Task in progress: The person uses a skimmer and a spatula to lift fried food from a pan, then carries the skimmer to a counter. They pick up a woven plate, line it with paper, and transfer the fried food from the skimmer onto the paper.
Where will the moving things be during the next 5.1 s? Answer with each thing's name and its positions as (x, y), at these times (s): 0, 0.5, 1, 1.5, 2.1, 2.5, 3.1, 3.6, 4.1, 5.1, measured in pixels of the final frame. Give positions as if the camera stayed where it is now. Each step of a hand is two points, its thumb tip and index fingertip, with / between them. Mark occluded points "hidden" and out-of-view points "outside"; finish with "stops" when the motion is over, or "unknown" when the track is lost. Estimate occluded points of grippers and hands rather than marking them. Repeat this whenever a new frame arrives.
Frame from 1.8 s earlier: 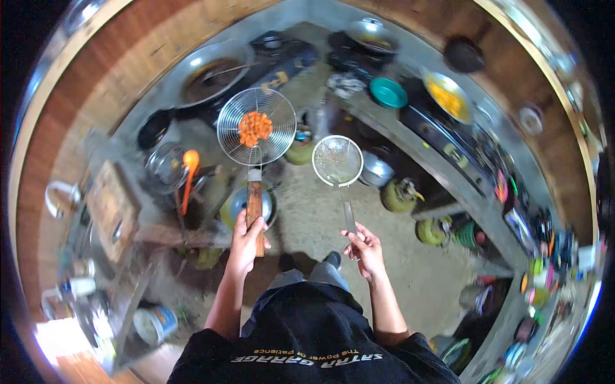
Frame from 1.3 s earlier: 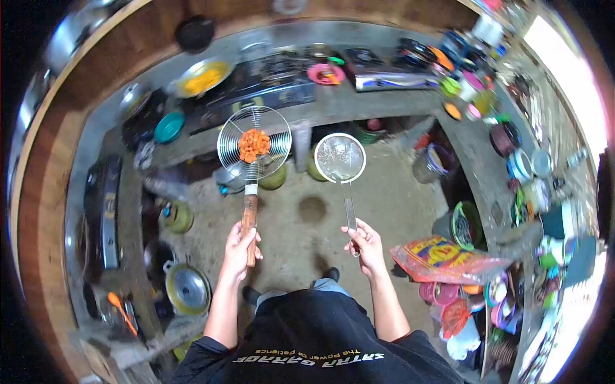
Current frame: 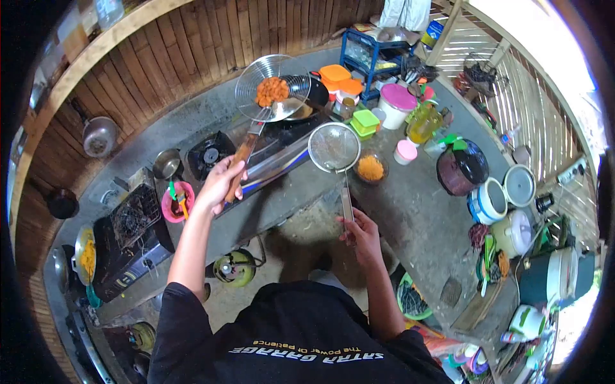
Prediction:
wire skimmer with wooden handle: (266, 104) (280, 75) (278, 69) (277, 68) (278, 69) (272, 70) (277, 74) (278, 75) (272, 75) (272, 77)
small metal mesh strainer: (336, 155) (332, 88) (328, 77) (325, 73) (327, 75) (313, 74) (297, 86) stops
left hand: (242, 161)/(245, 163) (263, 108)/(263, 112) (262, 97)/(259, 101) (266, 98)/(264, 102) (267, 97)/(265, 101) (264, 99)/(262, 103) (267, 102)/(265, 107) (271, 103)/(265, 109) (270, 104)/(258, 109) (269, 105)/(256, 111)
right hand: (347, 220)/(347, 208) (349, 133)/(347, 129) (342, 115)/(342, 111) (341, 110)/(341, 109) (350, 110)/(349, 103) (345, 102)/(340, 92) (329, 108)/(328, 99) (332, 111)/(331, 94) (342, 114)/(334, 102) (331, 110)/(334, 104)

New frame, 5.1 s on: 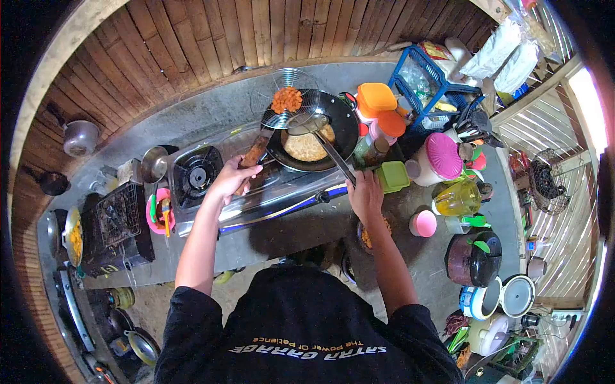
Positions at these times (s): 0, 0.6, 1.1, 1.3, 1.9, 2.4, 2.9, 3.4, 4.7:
wire skimmer with wooden handle: (279, 112) (285, 115) (289, 110) (284, 111) (288, 112) (269, 98) (269, 99) (266, 95) (265, 94)
small metal mesh strainer: (310, 127) (300, 128) (296, 127) (297, 127) (297, 125) (279, 98) (276, 103) stops
left hand: (261, 167)/(248, 157) (276, 178)/(263, 166) (296, 183)/(280, 165) (296, 180)/(279, 163) (293, 181)/(280, 167) (271, 174)/(257, 156) (266, 173)/(253, 155) (262, 170)/(251, 152) (260, 170)/(249, 152)
right hand: (350, 181)/(358, 172) (306, 197)/(313, 183) (290, 192)/(290, 182) (289, 192)/(289, 183) (319, 184)/(326, 167) (367, 180)/(366, 159) (364, 173)/(360, 166) (350, 161)/(348, 158) (370, 168)/(369, 161)

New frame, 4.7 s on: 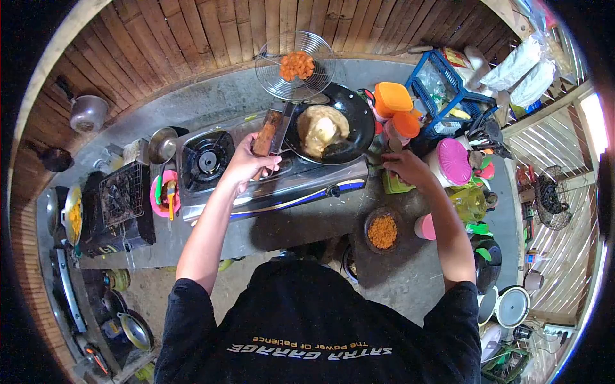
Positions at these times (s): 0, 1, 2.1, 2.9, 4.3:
wire skimmer with wooden handle: (290, 82) (293, 82) (304, 100) (299, 89) (302, 86)
small metal mesh strainer: (298, 88) (302, 90) (317, 118) (306, 102) (308, 99)
metal spatula with dark handle: (358, 147) (344, 139) (368, 137) (373, 135) (376, 138)
left hand: (279, 157)/(268, 138) (282, 161)/(270, 139) (286, 175)/(279, 151) (278, 168)/(271, 144) (282, 163)/(273, 140)
right hand: (387, 166)/(385, 159) (364, 157)/(363, 149) (383, 162)/(385, 151) (391, 164)/(393, 151) (388, 159)/(390, 151)

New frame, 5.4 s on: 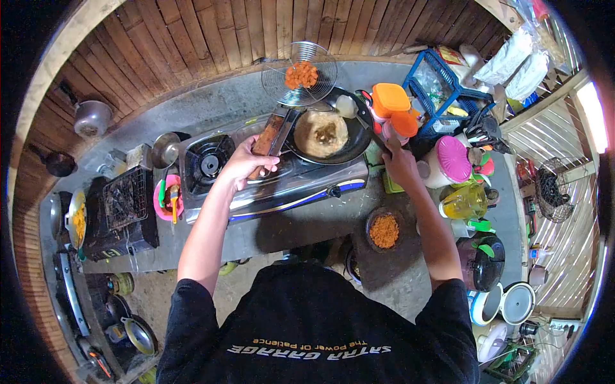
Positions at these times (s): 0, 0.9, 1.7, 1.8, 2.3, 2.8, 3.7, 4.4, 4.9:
wire skimmer with wooden handle: (294, 88) (291, 88) (290, 86) (290, 86) (292, 86) (300, 86) (314, 93) (299, 94) (304, 98)
small metal mesh strainer: (301, 97) (299, 98) (297, 96) (297, 96) (300, 96) (308, 98) (322, 115) (337, 124) (335, 128)
metal spatula with dark handle: (371, 132) (373, 143) (354, 140) (346, 146) (364, 144) (349, 145) (340, 143) stops
left hand: (278, 160)/(269, 139) (275, 160)/(265, 139) (274, 160)/(266, 140) (275, 159)/(267, 139) (277, 159)/(269, 140) (285, 160)/(277, 140) (305, 168)/(293, 150) (284, 153)/(284, 149) (290, 158)/(292, 153)
right hand: (385, 155)/(386, 145) (395, 166)/(395, 156) (369, 157)/(369, 146) (366, 162)/(364, 154) (384, 166)/(386, 155) (368, 171)/(370, 160) (305, 160)/(309, 149) (347, 166)/(351, 153) (342, 184)/(347, 167)

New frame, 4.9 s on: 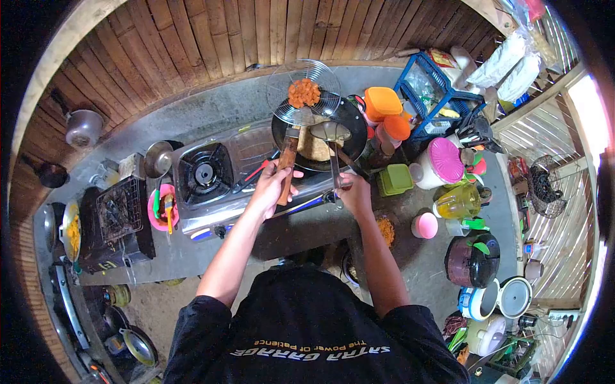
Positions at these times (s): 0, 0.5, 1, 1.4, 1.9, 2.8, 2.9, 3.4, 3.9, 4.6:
wire skimmer with wooden handle: (301, 107) (306, 108) (328, 98) (319, 112) (313, 111) (312, 126) (314, 119) (316, 120) stops
left hand: (288, 167)/(289, 162) (297, 169)/(298, 164) (314, 161)/(312, 155) (327, 170)/(331, 167) (326, 171)/(329, 168) (324, 178)/(326, 176) (324, 179)/(326, 177) (328, 179)/(330, 178) (327, 181)/(327, 181) (309, 163)/(307, 165)
right hand: (338, 190)/(343, 173) (322, 169)/(317, 168) (334, 160)/(324, 157) (333, 172)/(327, 170) (330, 177)/(324, 172) (329, 180)/(322, 179) (330, 183)/(324, 179) (332, 183)/(326, 179) (332, 186)/(326, 181) (326, 193)/(344, 174)

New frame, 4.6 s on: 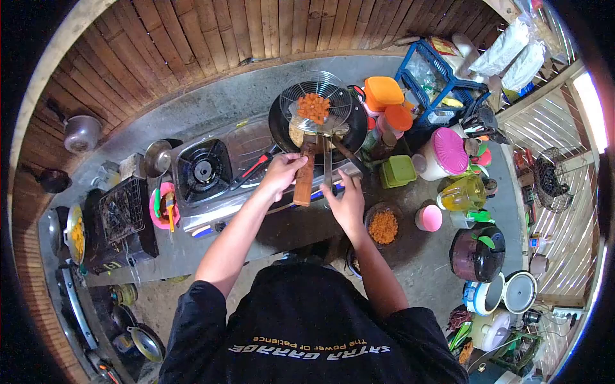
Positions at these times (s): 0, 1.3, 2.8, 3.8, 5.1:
wire skimmer with wooden handle: (313, 117) (337, 119) (345, 124) (337, 126) hidden
small metal mesh strainer: (328, 132) (320, 122) (319, 125) (323, 129) hidden
left hand: (305, 158)/(304, 159) (293, 155)/(291, 138) (301, 161)/(297, 135) (303, 288)/(301, 280) outside
right hand: (324, 188)/(343, 167) (336, 182)/(342, 165) (329, 183)/(339, 165) (330, 334)/(334, 334) outside

